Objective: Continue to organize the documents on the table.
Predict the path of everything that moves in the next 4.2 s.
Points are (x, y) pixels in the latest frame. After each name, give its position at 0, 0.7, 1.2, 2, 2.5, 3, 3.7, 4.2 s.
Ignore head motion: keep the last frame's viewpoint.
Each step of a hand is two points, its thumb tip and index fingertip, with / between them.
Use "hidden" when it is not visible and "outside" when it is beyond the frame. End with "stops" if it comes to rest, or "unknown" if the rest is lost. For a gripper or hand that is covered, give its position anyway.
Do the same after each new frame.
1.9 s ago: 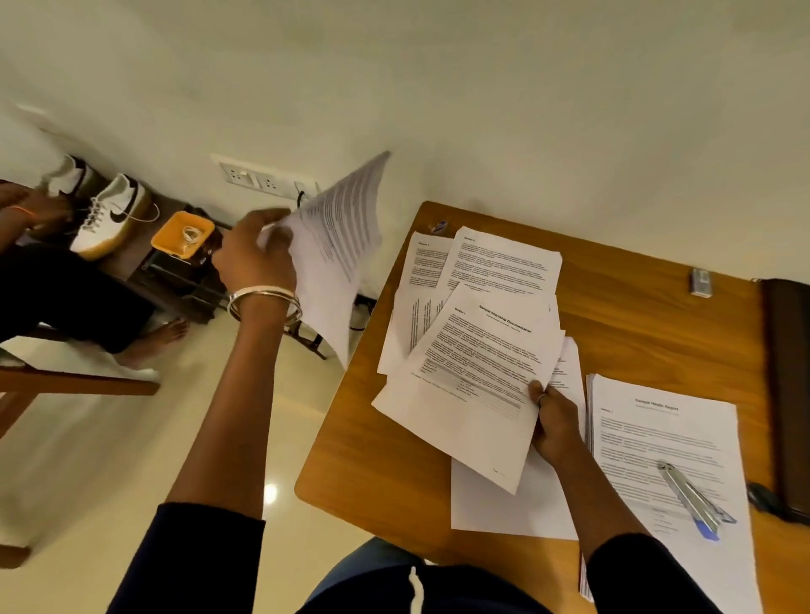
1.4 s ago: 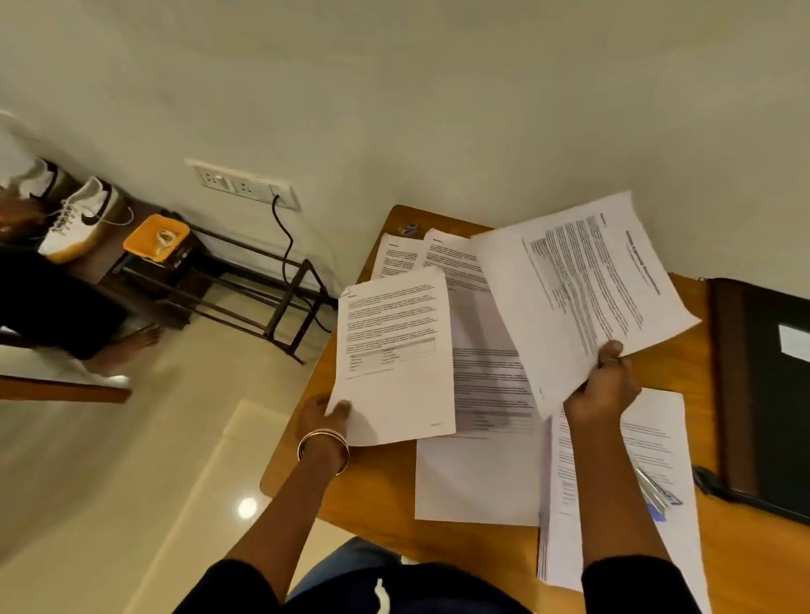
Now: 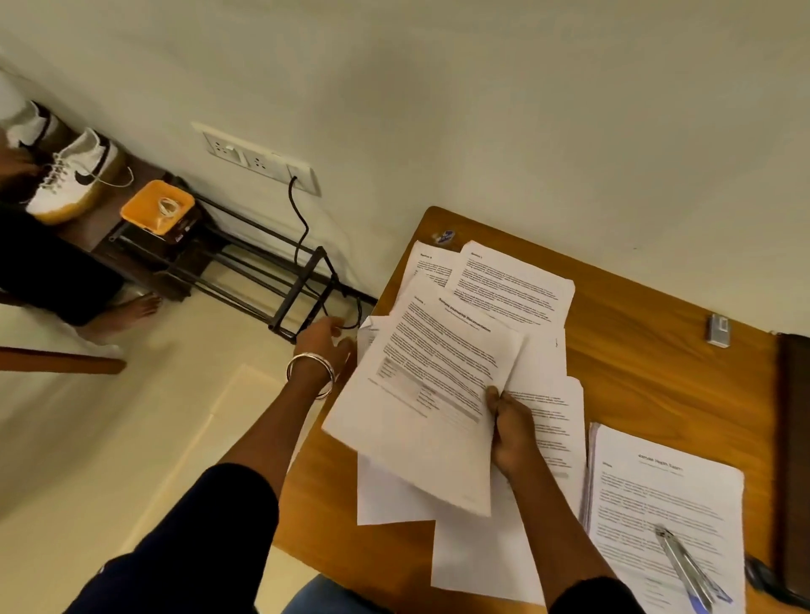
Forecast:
printed document with title page: (428, 392) (429, 403) (427, 402) (422, 401) (493, 389) (533, 409) (470, 470) (463, 453)
printed paper sheet: (386, 468) (387, 454) (382, 453) (386, 448) (404, 411) (418, 420) (475, 337) hidden
left hand: (355, 337)/(343, 319) (357, 320)/(356, 328) (366, 314)/(366, 329) (367, 308)/(352, 329) (352, 322)/(349, 337) (358, 313)/(343, 297) (474, 428)/(434, 343) (421, 371)/(415, 361)
right hand: (485, 391)/(475, 387) (486, 390)/(477, 387) (486, 391)/(478, 387) (485, 392)/(478, 385) (520, 392)/(507, 377) (560, 410)/(548, 397) (532, 424)/(520, 419) (570, 402)/(569, 379)

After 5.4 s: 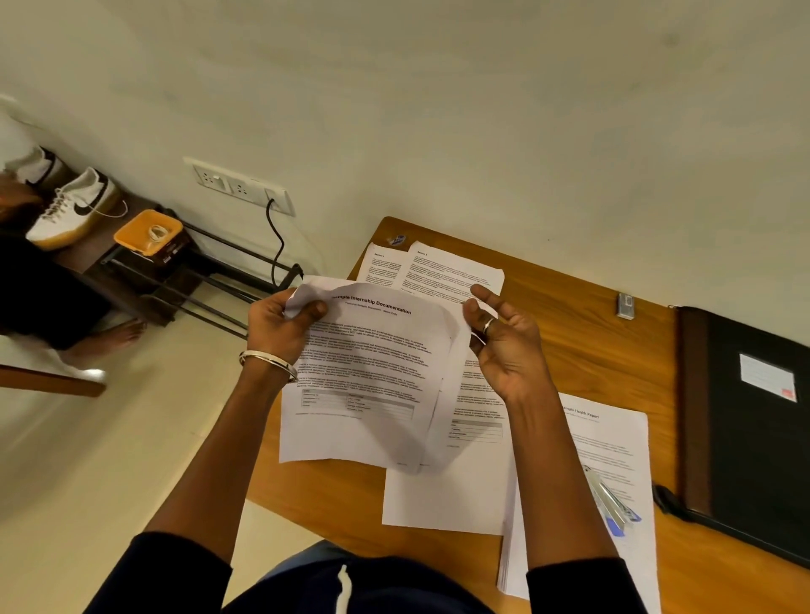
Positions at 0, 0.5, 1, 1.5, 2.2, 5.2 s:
printed document with title page: (367, 373) (362, 371) (367, 371) (375, 368) (447, 302) (532, 404)
printed paper sheet: (449, 449) (449, 449) (449, 449) (449, 449) (449, 449) (448, 430)
left hand: (321, 302)/(318, 291) (319, 300)/(316, 292) (327, 297)/(323, 292) (335, 298)/(330, 290) (385, 312)/(371, 293) (418, 338)/(415, 329)
right hand: (464, 308)/(470, 294) (452, 317)/(451, 302) (456, 309)/(459, 298) (479, 313)/(481, 300) (505, 331)/(511, 314) (507, 443)/(498, 434)

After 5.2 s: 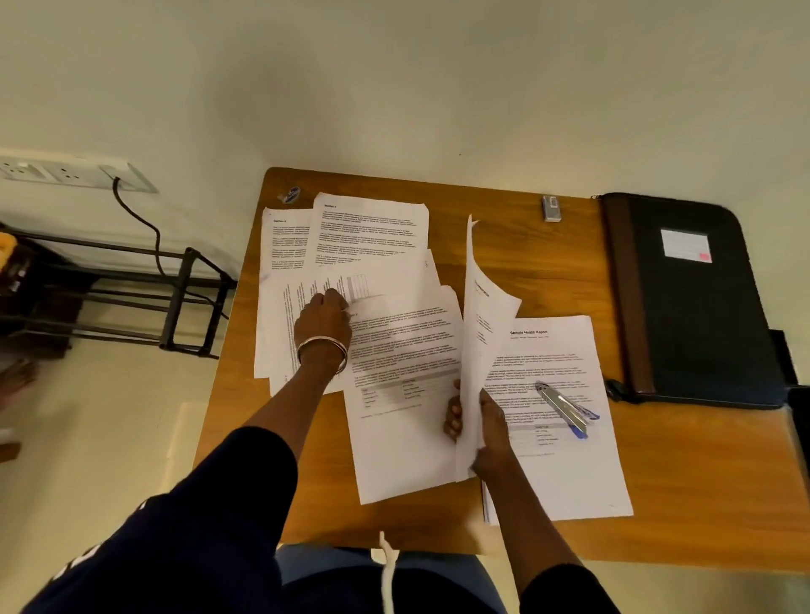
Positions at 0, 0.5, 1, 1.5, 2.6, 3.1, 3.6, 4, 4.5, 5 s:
printed document with title page: (481, 342) (498, 337) (473, 252) (469, 243) (522, 212) (518, 201) (514, 191) (406, 321) (374, 326) (373, 331)
printed paper sheet: (405, 390) (406, 383) (410, 386) (403, 388) (376, 340) (390, 319) (368, 288) (309, 386) (370, 212) (385, 221)
left hand: (345, 309)/(339, 299) (342, 299)/(343, 288) (348, 291)/(352, 291) (337, 302)/(336, 301) (310, 252)/(322, 257) (325, 265)/(327, 254) (345, 309)/(272, 218) (303, 279)/(327, 284) (317, 302)/(314, 290) (319, 302)/(316, 295)
right hand: (464, 388)/(454, 381) (502, 376)/(451, 367) (478, 312)/(470, 308) (460, 317)/(444, 306) (461, 287)/(452, 275) unknown

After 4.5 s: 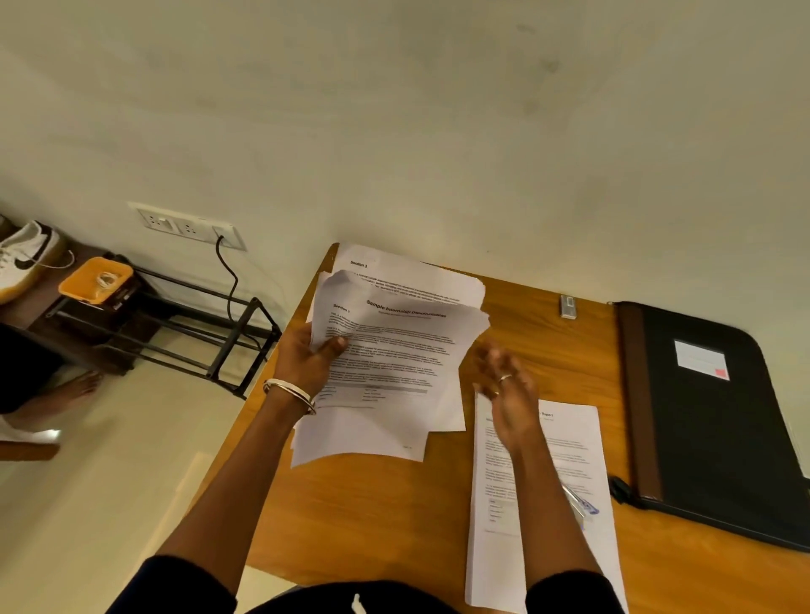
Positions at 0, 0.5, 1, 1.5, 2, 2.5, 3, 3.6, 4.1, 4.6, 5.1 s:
printed document with title page: (386, 367) (385, 370) (380, 371) (391, 370) (405, 352) (413, 356) (493, 343) (476, 344) (473, 360) (481, 360) (481, 361)
printed paper sheet: (445, 405) (445, 405) (445, 405) (445, 405) (445, 405) (445, 405) (369, 374) (303, 392) (267, 398) (270, 387) (279, 380)
left hand: (345, 337)/(345, 329) (346, 338)/(345, 332) (341, 340)/(337, 334) (348, 342)/(329, 303) (365, 378)/(329, 348) (367, 418)/(355, 394) (355, 416)/(340, 387) (286, 434)/(308, 403) (299, 431)/(291, 394) (302, 383)/(291, 362) (301, 348)/(298, 348)
right hand: (489, 349)/(482, 343) (491, 316)/(492, 311) (485, 324)/(485, 321) (463, 347)/(469, 325) (453, 375)/(470, 346) (460, 391)/(464, 371) (496, 402)/(505, 384) (445, 399)/(453, 385) (441, 414)/(450, 398) (436, 398)/(451, 402) (447, 412)/(457, 403)

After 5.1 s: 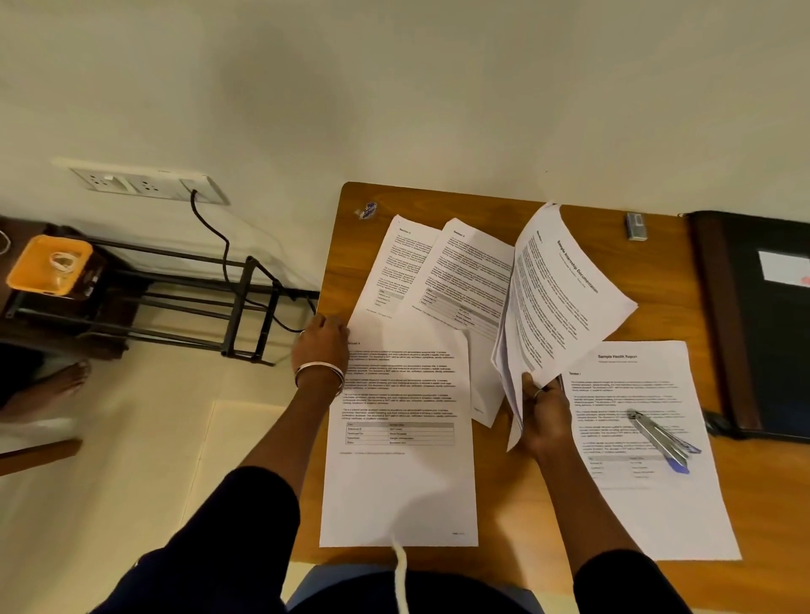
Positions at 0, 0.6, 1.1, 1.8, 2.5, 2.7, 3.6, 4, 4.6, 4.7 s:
printed document with title page: (557, 310) (545, 310) (547, 313) (576, 300) (542, 294) (510, 308) (456, 454) (467, 476) (458, 477) (448, 477)
printed paper sheet: (400, 428) (411, 434) (434, 440) (434, 457) (430, 438) (439, 449) (564, 507) (564, 536) (553, 539) (540, 538)
left hand: (345, 327)/(340, 326) (331, 337)/(327, 330) (357, 350)/(356, 341) (351, 369)/(347, 359) (330, 359)/(304, 346) (358, 387)/(309, 347) (406, 441)/(402, 446) (402, 455)/(400, 446) (391, 440)/(388, 429) (385, 432)/(382, 422)
right hand: (526, 373)/(530, 358) (524, 374)/(525, 359) (527, 377)/(528, 357) (554, 365)/(530, 346) (512, 357)/(507, 345) (510, 366)/(515, 338) (537, 390)/(520, 371) (526, 344)/(520, 340) (532, 352)/(526, 346) (525, 349)/(519, 343)

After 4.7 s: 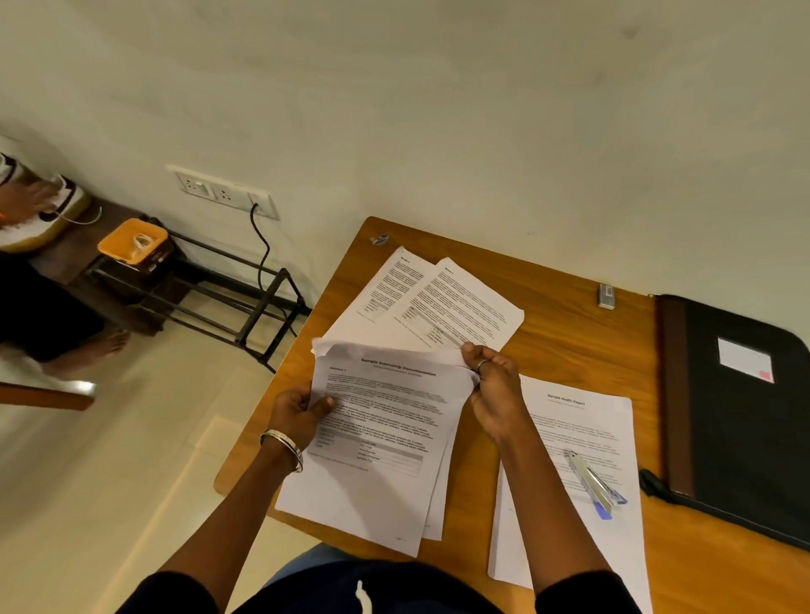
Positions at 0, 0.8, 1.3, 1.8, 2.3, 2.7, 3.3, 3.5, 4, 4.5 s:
printed document with title page: (376, 443) (393, 279) (405, 312) (406, 315) (468, 369) (525, 363) (508, 329) (487, 337) (472, 348) (471, 351)
printed paper sheet: (449, 314) (449, 314) (449, 314) (449, 314) (436, 271) (420, 335) (404, 383) (400, 389) (391, 389) (389, 387)
printed paper sheet: (386, 291) (386, 291) (386, 291) (386, 291) (386, 291) (361, 332) (344, 358) (341, 355) stops
left hand: (336, 397)/(337, 390) (341, 296)/(327, 270) (330, 336)/(326, 312) (335, 351)/(335, 333) (393, 394)/(398, 383) (433, 450)/(432, 404) (369, 420)/(352, 368) (357, 426)/(339, 373) (355, 427)/(338, 372) (361, 421)/(331, 382)
right hand: (462, 347)/(457, 340) (449, 322)/(464, 305) (444, 367)/(464, 338) (446, 364)/(459, 341) (529, 397)/(532, 386) (558, 408)/(563, 399) (491, 386)/(485, 381) (477, 400)/(478, 387) (470, 398)/(481, 387) (471, 404)/(479, 387)

